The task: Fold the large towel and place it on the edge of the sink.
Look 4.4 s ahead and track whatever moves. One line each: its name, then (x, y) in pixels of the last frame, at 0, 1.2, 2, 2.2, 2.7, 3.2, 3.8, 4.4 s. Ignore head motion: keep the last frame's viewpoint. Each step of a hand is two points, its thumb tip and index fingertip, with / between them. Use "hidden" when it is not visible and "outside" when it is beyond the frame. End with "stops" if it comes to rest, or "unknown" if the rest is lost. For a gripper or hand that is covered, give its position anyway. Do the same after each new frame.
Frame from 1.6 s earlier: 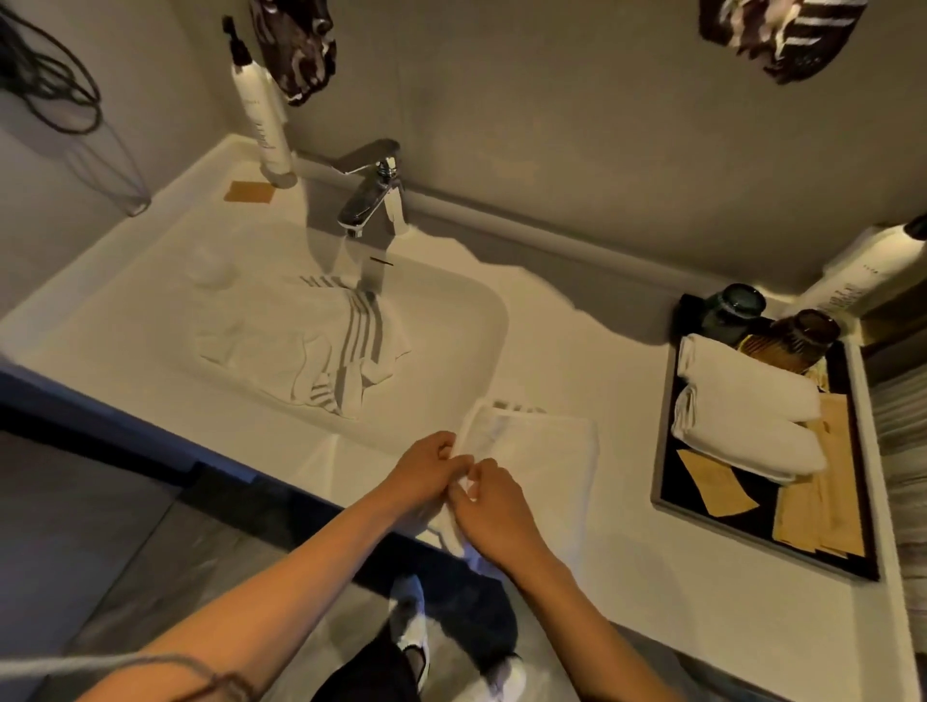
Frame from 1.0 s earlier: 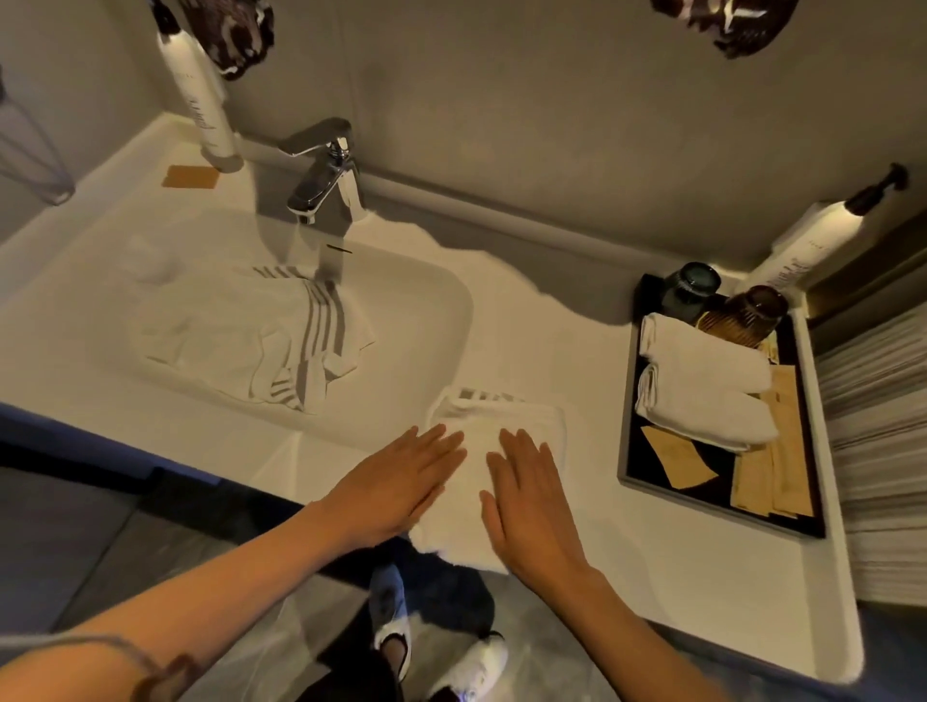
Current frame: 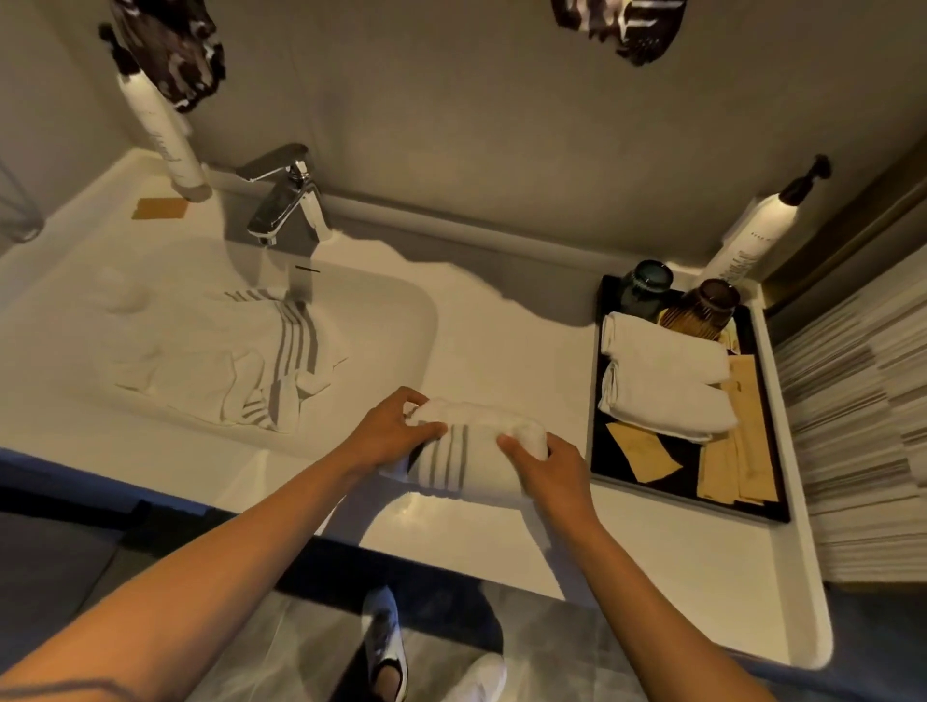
white towel with grey stripes: (472, 454) (453, 400) (380, 230) (383, 226) (366, 225) (391, 189) (396, 238) (392, 236)
left hand: (446, 424)/(431, 403) (434, 384)/(410, 376) (358, 223)/(339, 203) (366, 229)/(364, 193) (371, 264)/(379, 195) (369, 168)/(384, 137) (383, 301)/(395, 252) (372, 220)/(372, 200)
right hand: (502, 436)/(514, 433) (482, 397)/(499, 402) (404, 210)/(435, 230) (393, 208)/(440, 225) (389, 240)/(400, 233) (443, 202)/(437, 184) (429, 291)/(425, 262) (399, 251)/(409, 229)

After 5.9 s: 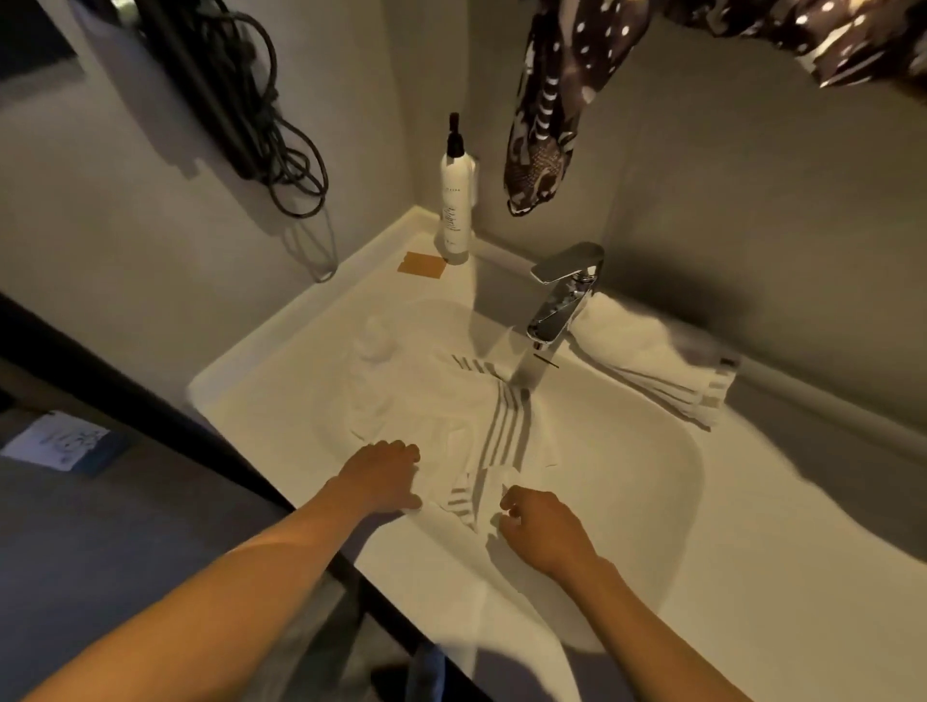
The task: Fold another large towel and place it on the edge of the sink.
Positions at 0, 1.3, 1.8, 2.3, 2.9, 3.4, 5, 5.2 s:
white towel with grey stripes: (442, 427) (587, 546) outside outside outside outside outside outside
left hand: (421, 500)/(415, 463) (358, 422)/(371, 431) (816, 484)/(850, 445) (832, 656)/(793, 588) outside outside outside outside
right hand: (505, 515)/(504, 509) (839, 660)/(834, 646) outside unknown

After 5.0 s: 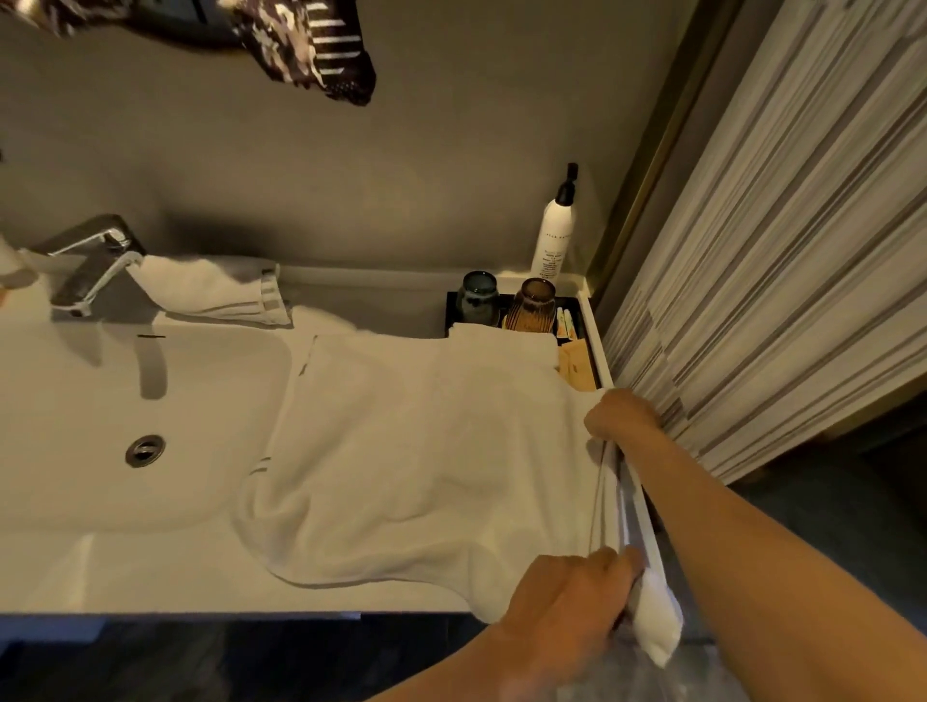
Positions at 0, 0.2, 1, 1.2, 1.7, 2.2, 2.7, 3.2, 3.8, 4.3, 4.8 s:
white towel with grey stripes: (442, 463) (447, 462) (520, 470) (447, 448) (353, 369) (454, 478) (363, 477) (336, 495) (339, 479) (328, 491) (307, 504)
right hand: (602, 418)/(605, 422) (603, 415)/(596, 419) (604, 297)/(615, 296) (491, 260)/(489, 263) (498, 169)/(492, 174) (611, 350)/(627, 340) (449, 307)/(468, 311) (273, 333)/(297, 331) (298, 435)/(301, 448) (301, 456)/(307, 455) (366, 447)/(364, 429)

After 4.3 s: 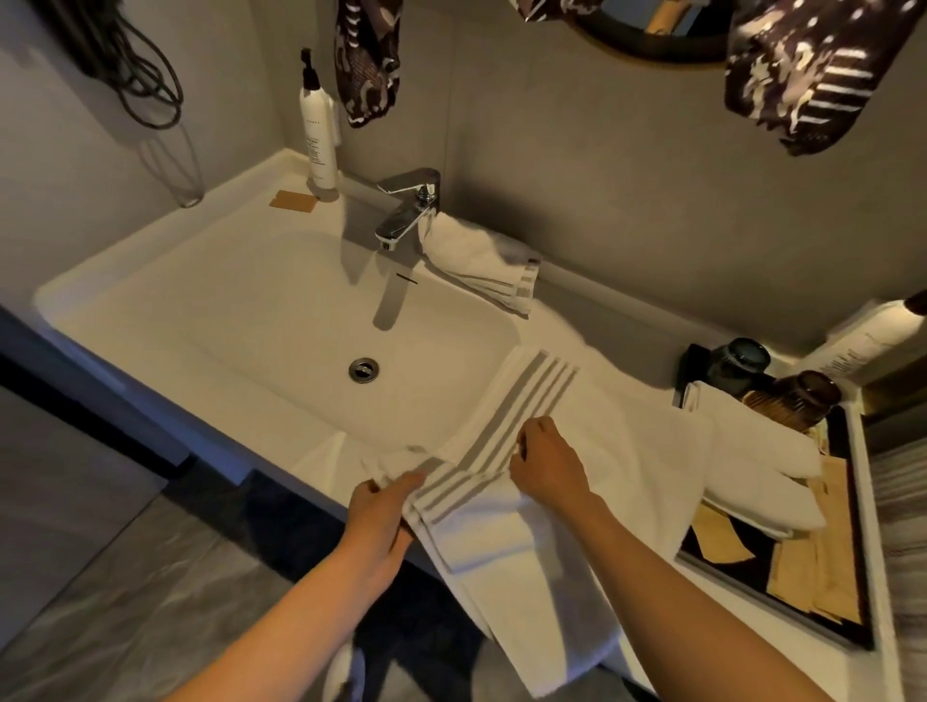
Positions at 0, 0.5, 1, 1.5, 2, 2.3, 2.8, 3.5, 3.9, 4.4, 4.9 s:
white towel with grey stripes: (550, 499) (539, 506) (541, 498) (586, 505) (585, 486) (597, 553) (597, 532) (611, 512) (574, 517) (576, 512) (561, 578)
left hand: (426, 478)/(422, 473) (480, 522)/(479, 528) (567, 570)/(573, 529) (628, 604)/(630, 564) (626, 675)/(639, 655) outside/(665, 696) (755, 664)/(735, 608) (565, 588)/(555, 599) (533, 521)/(520, 532) (483, 633)/(542, 596) (493, 698)/(505, 685)
right hand: (522, 449)/(525, 450) (597, 474)/(596, 455) (700, 425)/(704, 444) (742, 462)/(751, 470) (702, 583)/(703, 580) (715, 582)/(715, 605) (728, 443)/(723, 469) (645, 349)/(661, 358) (597, 422)/(588, 432) (572, 679)/(596, 590) outside/(574, 681)

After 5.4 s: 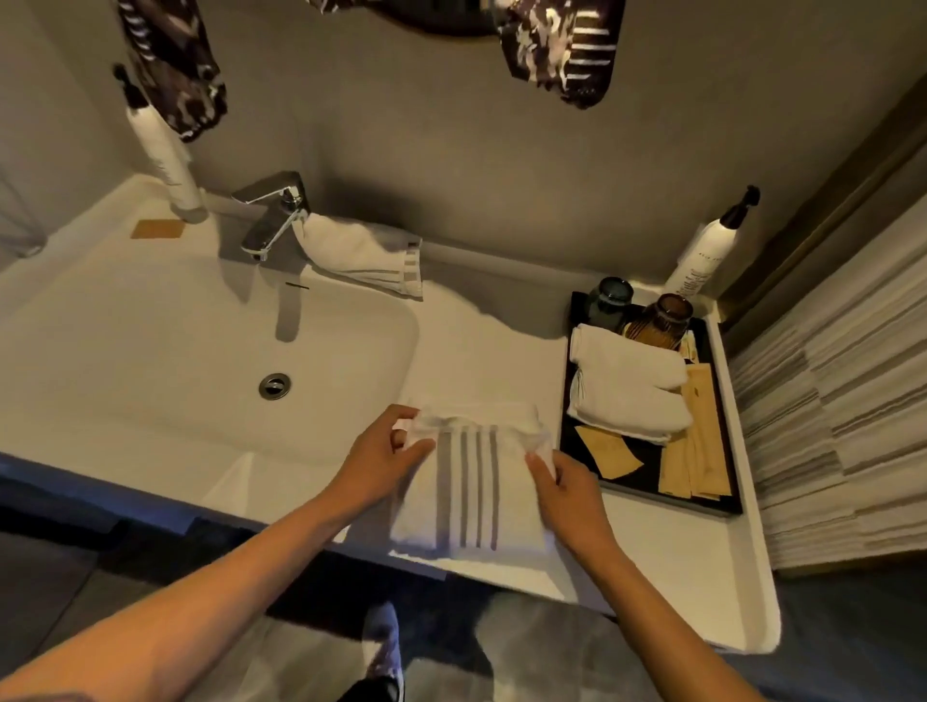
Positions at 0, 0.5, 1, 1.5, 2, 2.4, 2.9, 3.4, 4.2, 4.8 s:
white towel with grey stripes: (475, 485) (465, 449) (470, 453) (469, 440) (463, 440) (482, 310) (479, 267) (480, 273) (491, 294) (481, 287)
left hand: (430, 442)/(425, 422) (450, 449)/(469, 428) (427, 499)/(445, 466) (438, 401)/(423, 404) (432, 388)/(419, 390) (456, 356)/(480, 315) (467, 298)/(474, 272) (456, 303)/(466, 269) (372, 232)/(378, 236) (401, 270)/(402, 264)
right hand: (531, 454)/(545, 489) (485, 445)/(474, 433) (493, 535)/(491, 479) (500, 404)/(522, 409) (478, 434)/(510, 412) (494, 298)/(523, 309) (497, 242)/(538, 255) (486, 283)/(504, 255) (498, 326)/(506, 308) (504, 290)/(504, 267)

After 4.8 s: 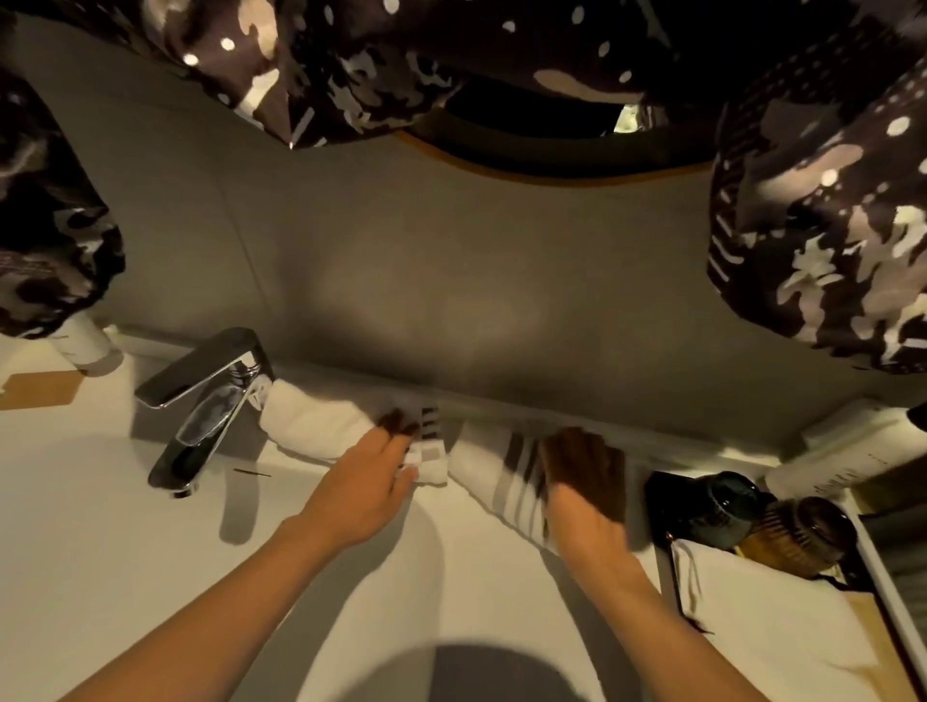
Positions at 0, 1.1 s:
white towel with grey stripes: (529, 481) (485, 458)
left hand: (413, 466)/(412, 448) (367, 477)/(375, 457)
right hand: (564, 487)/(562, 452) (462, 514)/(492, 423)

